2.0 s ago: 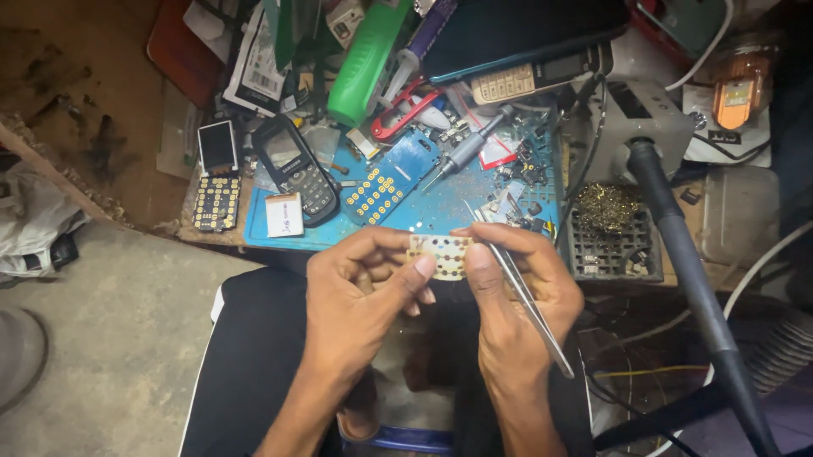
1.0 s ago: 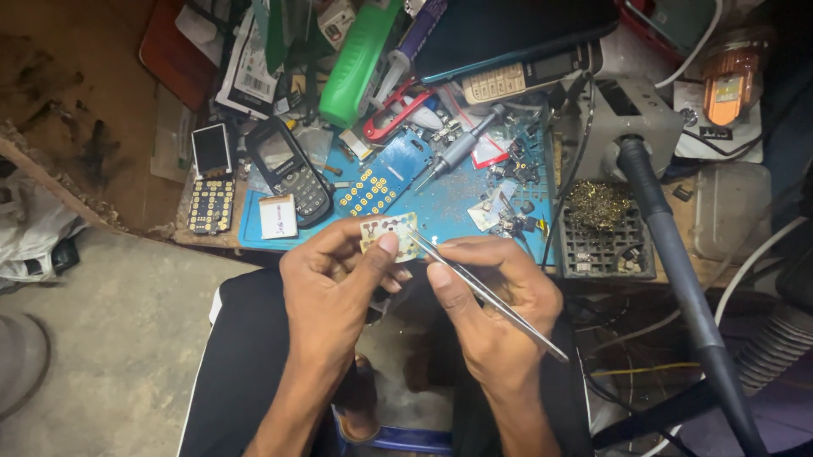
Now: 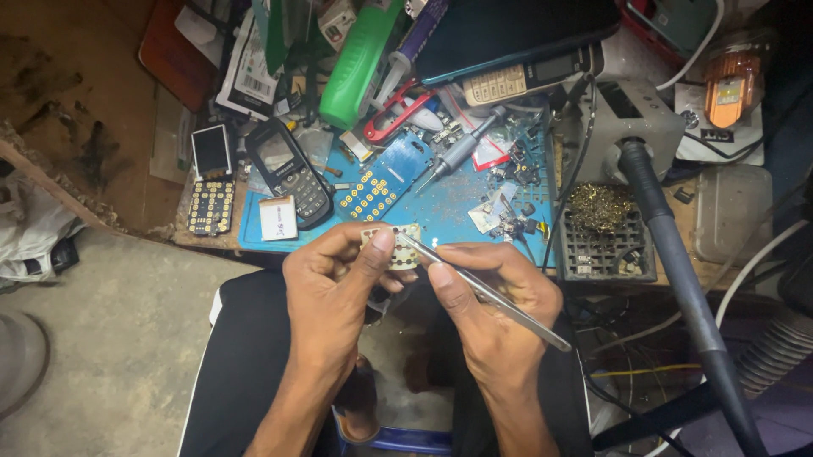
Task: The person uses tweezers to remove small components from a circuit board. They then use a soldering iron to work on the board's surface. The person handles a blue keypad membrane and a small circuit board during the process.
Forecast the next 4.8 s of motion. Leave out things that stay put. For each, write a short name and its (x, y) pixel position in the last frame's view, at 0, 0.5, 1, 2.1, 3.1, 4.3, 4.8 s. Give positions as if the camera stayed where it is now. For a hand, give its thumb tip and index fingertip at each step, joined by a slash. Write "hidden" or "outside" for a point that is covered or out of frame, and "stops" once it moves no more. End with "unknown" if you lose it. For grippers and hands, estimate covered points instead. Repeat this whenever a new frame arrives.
small white keypad dome sheet: (393, 246) (393, 250) (389, 244) (370, 235) (372, 240) (376, 242) (389, 250)
metal tweezers: (484, 291) (482, 289) (497, 289) (503, 297) (486, 301) (484, 304) (476, 312)
left hand: (388, 236)/(400, 237) (389, 237)/(401, 238) (384, 232)/(395, 232) (366, 225)/(373, 222) (368, 229)/(378, 228) (374, 232)/(379, 242) (389, 243)/(396, 243)
right hand: (437, 268)/(446, 254) (436, 266)/(444, 253) (445, 264)/(456, 249) (455, 251)/(463, 242) (444, 258)/(449, 248) (453, 263)/(452, 246) (418, 264)/(428, 235)

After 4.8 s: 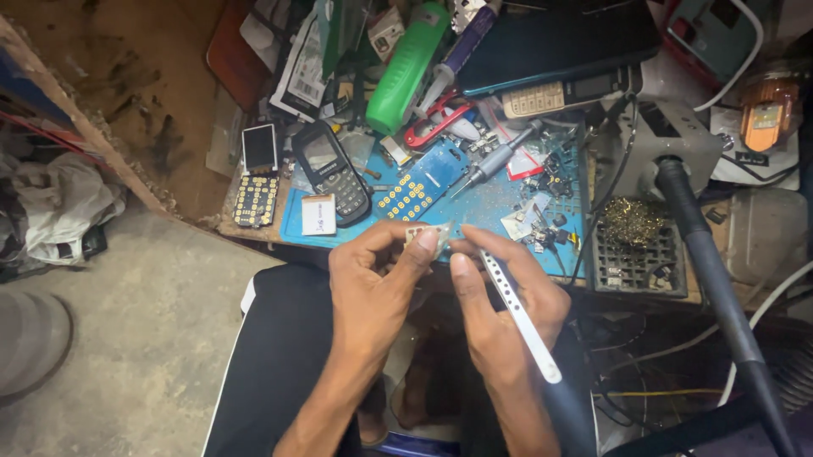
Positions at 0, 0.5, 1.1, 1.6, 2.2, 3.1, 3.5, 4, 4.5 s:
metal tweezers: (513, 305) (519, 302) (518, 306) (519, 304) (520, 303) (530, 306) (531, 306) (534, 308) (537, 308)
right hand: (459, 257)/(469, 230) (457, 254)/(471, 232) (472, 250)/(473, 235) (477, 249)/(475, 235) (478, 249)/(476, 232) (482, 248)/(476, 233) (483, 247)/(477, 232) stops

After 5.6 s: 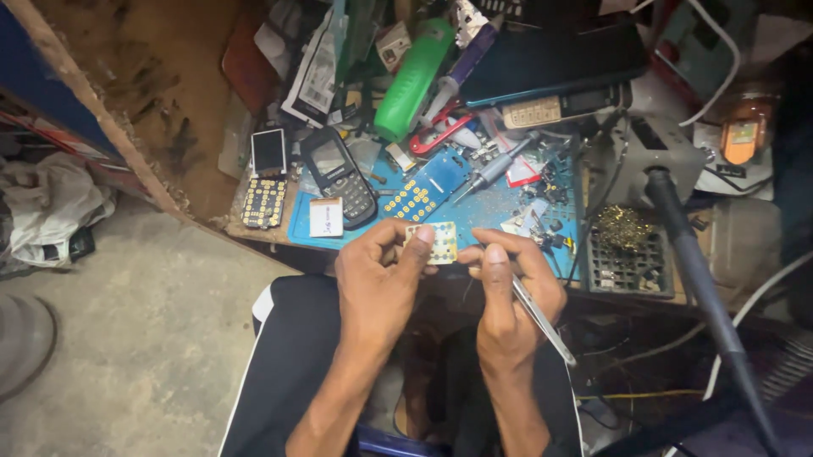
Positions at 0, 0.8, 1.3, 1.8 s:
metal tweezers: (533, 307) (492, 295) (511, 297) (514, 292)
right hand: (495, 246)/(480, 232) (473, 237)/(478, 219) (476, 238)/(487, 218) (459, 245)/(476, 223)

